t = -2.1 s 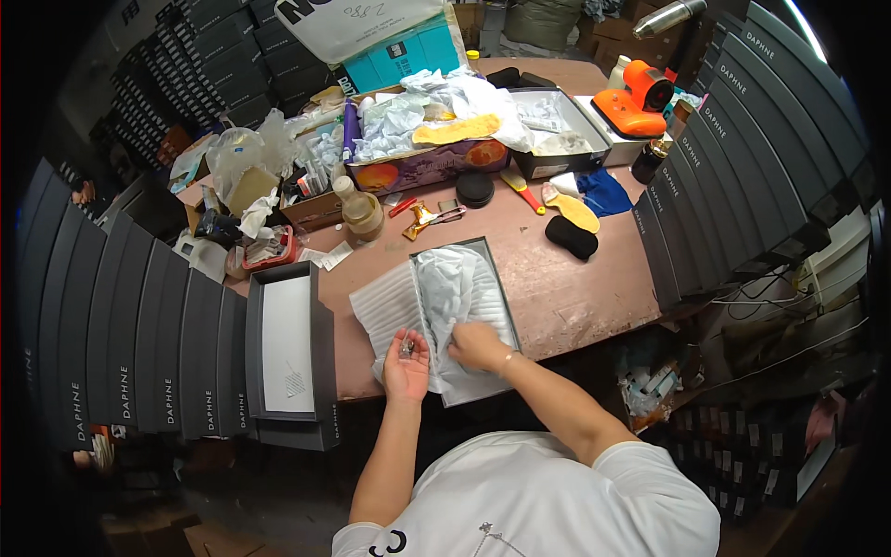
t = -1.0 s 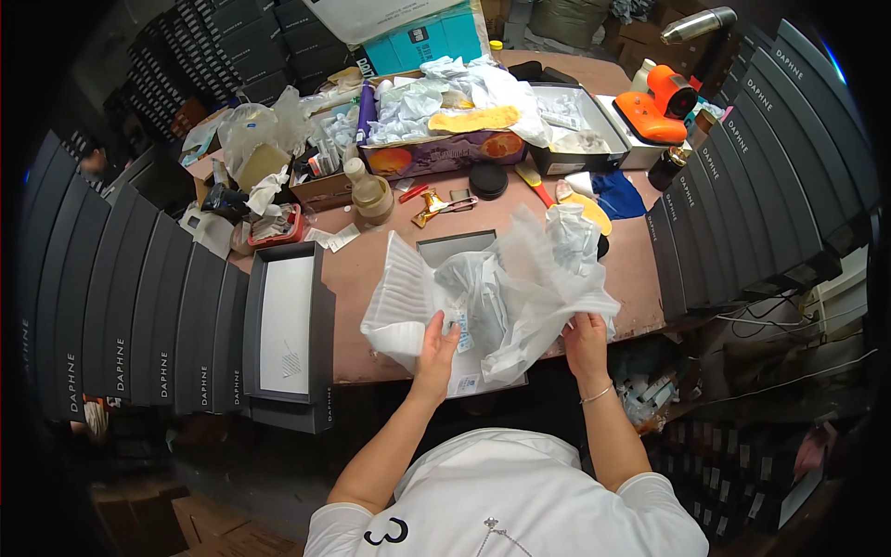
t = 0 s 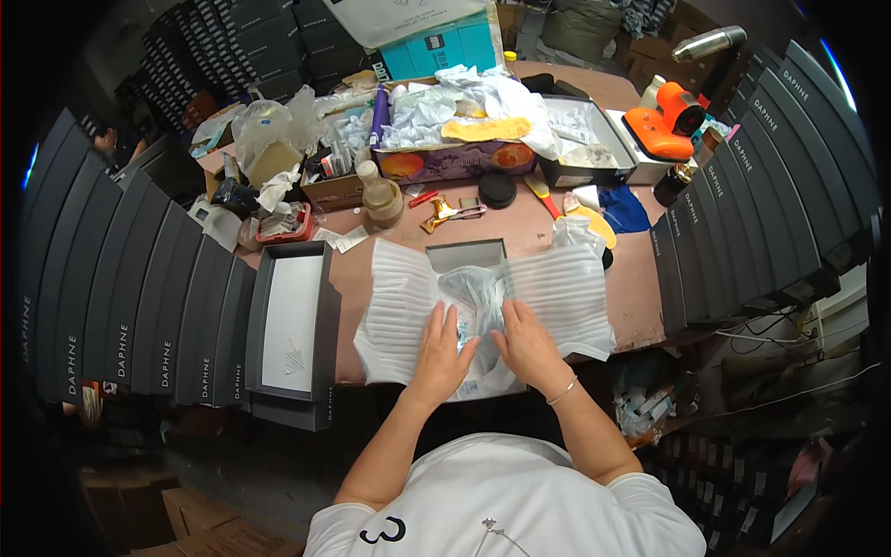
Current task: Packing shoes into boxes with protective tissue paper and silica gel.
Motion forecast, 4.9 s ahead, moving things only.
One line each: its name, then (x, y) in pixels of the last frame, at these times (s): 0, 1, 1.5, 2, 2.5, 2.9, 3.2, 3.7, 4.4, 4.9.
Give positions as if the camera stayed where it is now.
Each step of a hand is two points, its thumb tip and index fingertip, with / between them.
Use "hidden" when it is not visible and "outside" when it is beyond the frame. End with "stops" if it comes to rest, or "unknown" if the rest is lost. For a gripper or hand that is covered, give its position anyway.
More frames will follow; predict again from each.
black pointed high-heel shoe: (479, 306) (446, 311) (448, 334) (419, 349) (388, 338) (395, 355) (407, 352) (466, 325) (511, 288) (519, 273)
white fabric shoe bag: (479, 309) (444, 318) (448, 336) (426, 351) (400, 347) (404, 358) (412, 355) (468, 324) (516, 284) (525, 265)
white ribbed foam sheet: (480, 313) (460, 292) stops
left hand: (466, 341)/(451, 312) (432, 333)/(416, 306) (425, 301)/(447, 290) (438, 338)/(426, 315) (373, 323)/(389, 313) (389, 335)/(397, 327) (409, 340)/(409, 320) (382, 281)/(399, 275) (388, 273)/(403, 258) (410, 289)/(423, 274)
right hand: (500, 339)/(513, 305) (473, 296)/(472, 265) (450, 276)/(450, 257) (461, 328)/(468, 332) (493, 360)/(483, 355) (470, 366)/(472, 331) (464, 377)/(454, 377) (517, 365)/(503, 342) (573, 302)/(562, 285) (587, 294)/(578, 286)

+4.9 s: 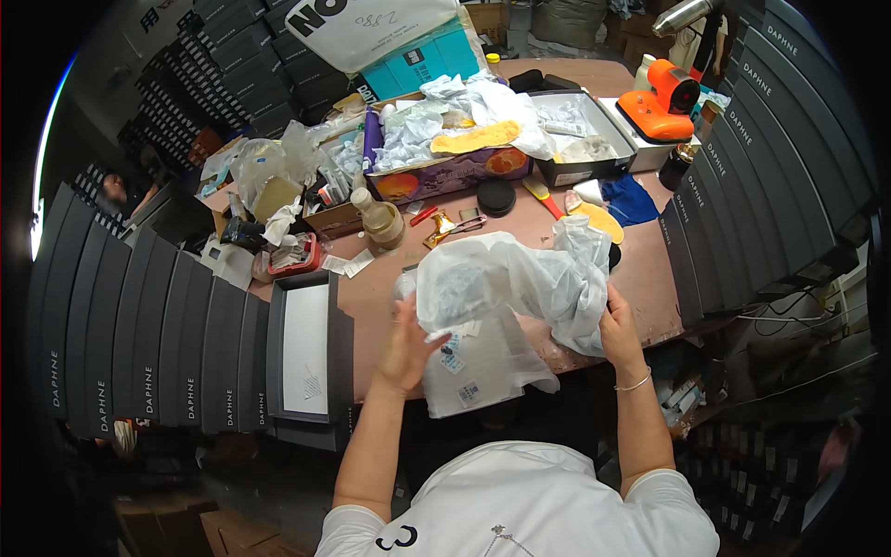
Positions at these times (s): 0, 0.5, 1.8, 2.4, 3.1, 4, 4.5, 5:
black pointed high-heel shoe: (512, 285) (512, 314) (522, 297) (455, 366) (450, 370) (432, 372) (409, 372) (434, 379)
white fabric shoe bag: (498, 285) (474, 317) (487, 362) (434, 349) stops
white foam toe insert: hidden hidden (560, 294) (442, 338) (444, 351) (413, 355) (398, 356) (421, 332)
crumpled tissue paper wad: hidden hidden hidden hidden hidden hidden (449, 344) (463, 319)
left hand: (409, 312)/(423, 295) (361, 285)/(381, 275) (475, 367)/(477, 340) (415, 347)/(464, 339) (410, 364)/(453, 362) (398, 372)/(435, 367) (378, 369)/(411, 362) (392, 371)/(432, 361)
right hand: (588, 298)/(579, 290) (585, 307)/(581, 304) (609, 281)/(595, 287) (461, 343)/(452, 323) (455, 379)/(433, 357) (428, 383)/(410, 341) (459, 352)/(453, 334) (429, 374)/(429, 368)

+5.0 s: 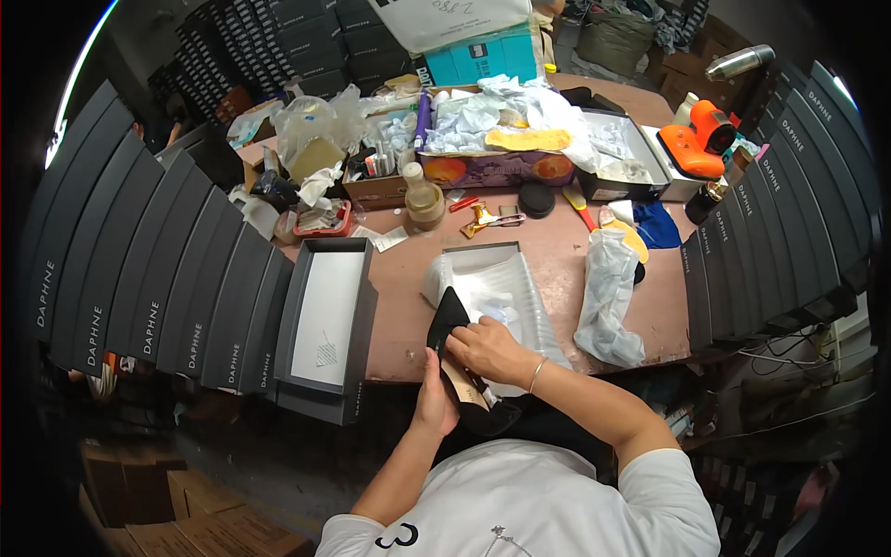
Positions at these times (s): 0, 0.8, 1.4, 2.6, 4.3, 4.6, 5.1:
black pointed high-heel shoe: (462, 362) (430, 345) (447, 331) (465, 401) (448, 384) (447, 367) (447, 366)
white foam toe insert: (455, 314) (504, 279) (492, 272) (482, 273) (442, 364) (440, 345) (440, 347)
crumpled tissue paper wad: (494, 308) (494, 308) (494, 308) (494, 308) (494, 308) (489, 321) (478, 344)
left hand: (422, 347)/(461, 344) (388, 336)/(425, 331) (397, 334)/(437, 327) (425, 367)/(466, 356) (441, 377)/(455, 372) (431, 357)/(451, 357) (426, 354)/(431, 348)
right hand: (458, 356)/(459, 350) (501, 324)/(495, 309) (420, 360)/(435, 350) (498, 294)/(497, 290) (466, 344)/(441, 305) (503, 307)/(489, 296) (475, 358)/(463, 327)

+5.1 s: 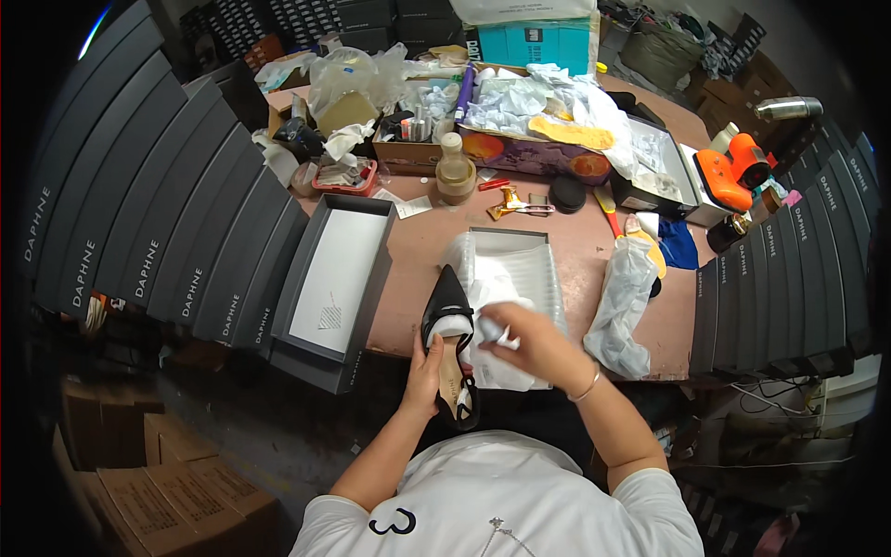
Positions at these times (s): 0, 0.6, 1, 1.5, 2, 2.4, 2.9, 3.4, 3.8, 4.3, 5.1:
black pointed high-heel shoe: (452, 348) (478, 358) (486, 310) (512, 294) stops
black pointed high-heel shoe: (622, 306) (622, 306) (622, 306) (595, 295) (483, 300) (473, 344) (491, 284) (540, 313) (489, 369) (478, 374) (471, 366)
white fabric shoe bag: (622, 306) (622, 306) (622, 306) (595, 295) (481, 300) (460, 349) (448, 283) (422, 245) (409, 262) stops
white foam toe insert: (450, 327) (479, 330) (483, 287) (515, 290) stops
white foam toe insert: hidden hidden hidden hidden hidden hidden hidden (563, 307) (479, 336) hidden hidden
left hand: (435, 333)/(440, 327) (468, 349)/(469, 334) (481, 311)/(471, 290) (558, 384)/(528, 319) (419, 322)/(445, 313) (401, 308)/(442, 316) (306, 261)/(358, 244) (445, 289)/(433, 264) (449, 316)/(493, 316) (439, 337)/(476, 332) (429, 337)/(473, 331)
right hand: (487, 345)/(481, 311) (483, 335)/(489, 293) (545, 312)/(574, 266) (574, 337)/(571, 326) (462, 393)/(465, 381) (522, 370)/(523, 329) (563, 305)/(550, 294) (604, 296)/(595, 293) (491, 331)/(496, 312) (471, 358)/(461, 330) (466, 362)/(450, 325)

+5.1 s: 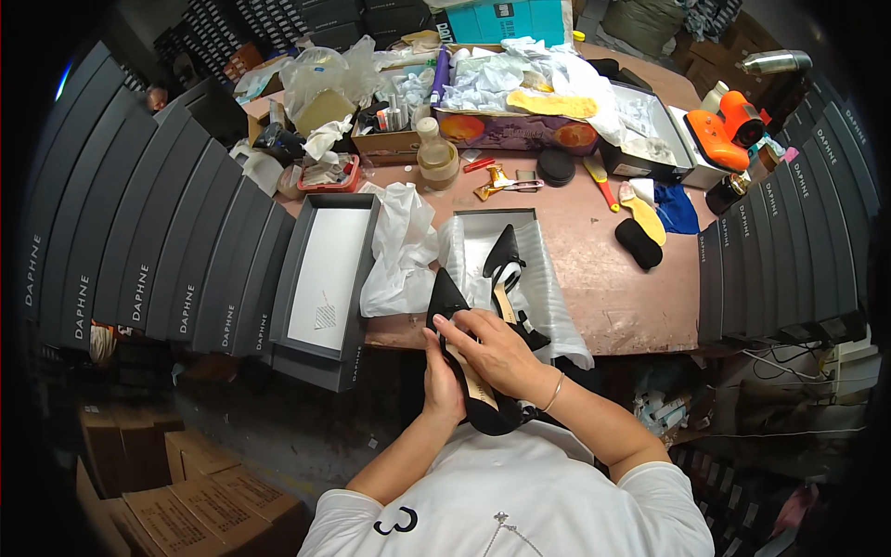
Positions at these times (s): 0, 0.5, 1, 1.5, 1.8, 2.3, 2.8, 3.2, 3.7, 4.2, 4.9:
black pointed high-heel shoe: (466, 355) (455, 326) (459, 324) (442, 331) (438, 335) (437, 312) (457, 310) (431, 315) (447, 350) (441, 367) (442, 366)
white foam toe insert: hidden hidden hidden (433, 329) (429, 320) hidden hidden hidden (475, 252) stops
left hand: (420, 330)/(467, 319) (437, 330)/(452, 314) (445, 328)/(460, 312) (413, 323)/(447, 316) (400, 313)/(447, 311) (416, 308)/(449, 310) (430, 307)/(458, 300) (396, 325)/(437, 310) (411, 340)/(445, 329) (399, 317)/(419, 314) (410, 313)/(427, 306)
right hand: (461, 351)/(438, 316) (468, 352)/(452, 302) (470, 365)/(456, 309) (536, 308)/(530, 289) (510, 317)/(500, 293) (484, 335)/(481, 330) (484, 339)/(488, 339) (424, 339)/(431, 322) (413, 351)/(433, 344) (416, 391)/(425, 371) (450, 407)/(443, 372)

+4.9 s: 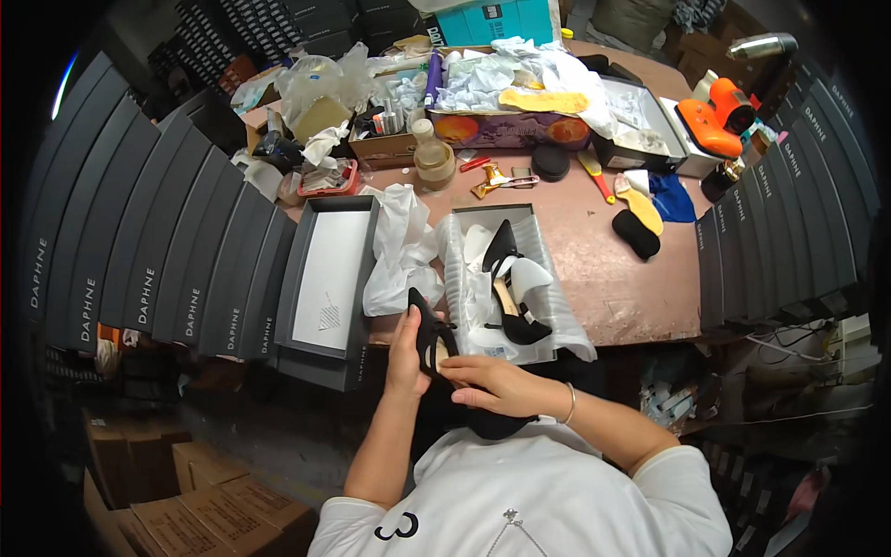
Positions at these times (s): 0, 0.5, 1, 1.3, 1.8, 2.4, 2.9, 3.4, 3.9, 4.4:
black pointed high-heel shoe: (445, 359) (463, 379) (438, 378) (425, 342) (462, 352) (461, 356) (453, 341) (459, 332) (460, 318) (490, 346)
white foam toe insert: (476, 245) (476, 245) (471, 242) (466, 268) (449, 322) (455, 336) (446, 317) (451, 310) (454, 304) (488, 315)
crumpled tissue paper wad: (529, 277) (529, 277) (529, 277) (529, 277) (529, 277) (529, 277) (520, 283) (494, 301) (457, 327) (489, 324)
left hand: (412, 308)/(429, 302) (427, 315)/(440, 305) (385, 334)/(440, 320) (383, 326)/(427, 312) (445, 335)/(465, 325) (438, 340)/(459, 324) (427, 323)/(476, 332) (433, 314)/(478, 322) (427, 317)/(470, 313) (459, 327)/(506, 339)
right hand: (454, 398)/(447, 365) (441, 351)/(443, 331) (486, 241)/(475, 230) (490, 282)/(491, 275) (470, 342)/(461, 325) (457, 333)/(450, 307) (526, 282)/(526, 280) (518, 286)/(508, 277) (465, 345)/(470, 317) (481, 332)/(492, 268)

